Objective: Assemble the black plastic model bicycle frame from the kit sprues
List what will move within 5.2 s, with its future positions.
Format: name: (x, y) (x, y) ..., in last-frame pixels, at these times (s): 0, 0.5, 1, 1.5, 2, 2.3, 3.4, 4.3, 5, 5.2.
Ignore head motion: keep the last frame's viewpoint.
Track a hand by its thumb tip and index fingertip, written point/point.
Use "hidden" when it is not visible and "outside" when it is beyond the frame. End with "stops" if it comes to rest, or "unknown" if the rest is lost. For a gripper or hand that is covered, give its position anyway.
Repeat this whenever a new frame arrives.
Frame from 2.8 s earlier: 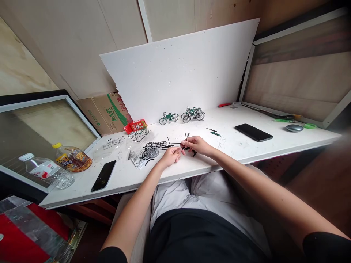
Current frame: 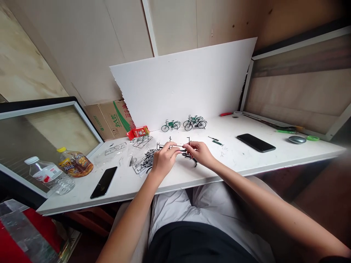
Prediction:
black plastic kit sprue: (177, 149) (185, 152) (181, 163) (177, 165) (177, 163) (178, 165) (188, 179) (190, 153) (196, 160) (196, 159)
left hand: (179, 151)/(180, 150) (189, 159)/(182, 146) (189, 151)/(186, 156) (187, 149)/(182, 154) (180, 145)/(182, 154) (183, 144)/(183, 149) (184, 153)/(182, 158) (178, 145)/(178, 143) (184, 147)/(182, 155) (183, 146)/(183, 153)
right hand: (183, 144)/(188, 153) (187, 141)/(188, 149) (183, 146)/(183, 158) (181, 152)/(180, 153) (184, 148)/(185, 150) (185, 150)/(185, 154) (191, 155)/(183, 160) (182, 147)/(184, 148) (189, 154)/(183, 157) (188, 153)/(183, 155)

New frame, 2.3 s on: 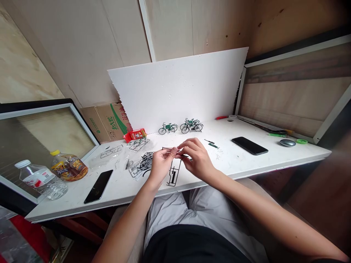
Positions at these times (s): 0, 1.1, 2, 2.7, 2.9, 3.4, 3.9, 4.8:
black plastic kit sprue: (174, 168) (184, 182) (185, 156) (192, 162) (192, 162) (185, 155) (185, 157) (183, 158)
left hand: (178, 147)/(179, 151) (180, 155)/(178, 161) (174, 147)/(174, 146) (180, 150)/(179, 158) (179, 149)/(179, 155) (176, 148)/(175, 146) (179, 153)/(179, 144) (181, 158)/(176, 152)
right hand: (181, 153)/(181, 157) (187, 158)/(179, 163) (178, 150)/(180, 151) (185, 157)/(179, 160) (184, 155)/(179, 158) (180, 151)/(181, 151) (179, 151)/(178, 151) (177, 154)/(174, 153)

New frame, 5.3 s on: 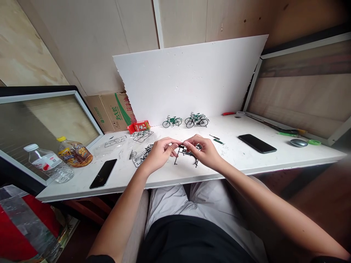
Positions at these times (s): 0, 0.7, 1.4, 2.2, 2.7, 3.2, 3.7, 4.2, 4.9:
black plastic kit sprue: (188, 153) (188, 152) (187, 154) (188, 157) (187, 158) (187, 160) (187, 161) stops
left hand: (180, 144)/(183, 144) (177, 138)/(178, 141) (177, 137)/(181, 142) (183, 144)/(184, 149) (181, 141)/(184, 149) (183, 145)/(183, 151) (184, 145)/(183, 152) (186, 148)/(183, 152) (186, 148)/(183, 153)
right hand: (184, 144)/(183, 147) (183, 144)/(183, 147) (183, 145)/(183, 150) (181, 147)/(183, 153) (180, 149)/(183, 156) (180, 149)/(182, 157) (179, 151)/(182, 158) (179, 153)/(181, 160) (179, 154)/(182, 161)

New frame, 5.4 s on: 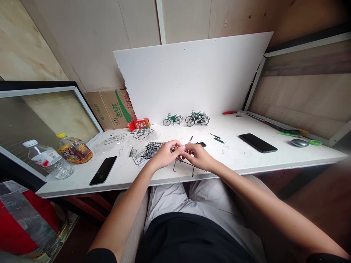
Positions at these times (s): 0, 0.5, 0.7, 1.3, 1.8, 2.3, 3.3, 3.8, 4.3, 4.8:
black plastic kit sprue: (190, 162) (190, 163) (190, 163) (190, 164) (190, 164) (191, 164) (191, 162) (191, 154) (192, 158) (193, 159)
left hand: (187, 147)/(183, 152) (186, 147)/(183, 153) (187, 147)/(183, 153) (187, 148)/(183, 154) (186, 149)/(182, 154) (185, 150)/(182, 154) (186, 147)/(183, 151) (186, 145)/(185, 143) (185, 145)/(183, 145) (184, 144)/(182, 146)
right hand: (180, 153)/(181, 159) (180, 154)/(181, 160) (180, 155)/(181, 160) (181, 154)/(181, 160) (181, 155)/(181, 160) (181, 156)/(181, 161) (180, 151)/(180, 157) (183, 144)/(182, 150) (181, 145)/(182, 153) (181, 145)/(182, 154)

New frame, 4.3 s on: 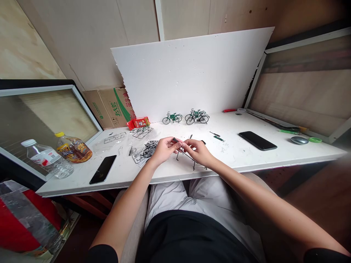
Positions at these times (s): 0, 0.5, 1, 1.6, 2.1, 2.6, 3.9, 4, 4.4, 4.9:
black plastic kit sprue: (191, 156) (193, 157) (191, 158) (190, 157) (191, 155) (191, 155) (189, 166) stops
left hand: (184, 143)/(183, 143) (184, 142)/(182, 144) (183, 144)/(181, 144) (183, 144)/(180, 144) (180, 137)/(181, 143) (177, 135)/(180, 144) (179, 140)/(182, 147) stops
right hand: (181, 144)/(181, 151) (181, 144)/(181, 152) (180, 144)/(181, 151) (179, 146)/(179, 149) (181, 145)/(180, 149) (180, 146)/(179, 150) (176, 153)/(179, 159) stops

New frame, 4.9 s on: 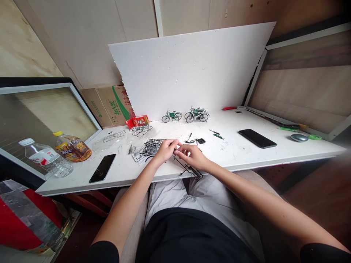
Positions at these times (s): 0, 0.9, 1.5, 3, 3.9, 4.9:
black plastic kit sprue: (188, 165) (188, 166) (192, 156) stops
left hand: (180, 139)/(181, 146) (181, 141)/(182, 148) (179, 137)/(175, 135) (182, 139)/(185, 146) (182, 141)/(185, 149) (182, 143)/(183, 146)
right hand: (175, 153)/(179, 158) (175, 154)/(178, 159) (181, 143)/(181, 149) (181, 142)/(183, 150) (180, 145)/(183, 154) (181, 145)/(182, 151)

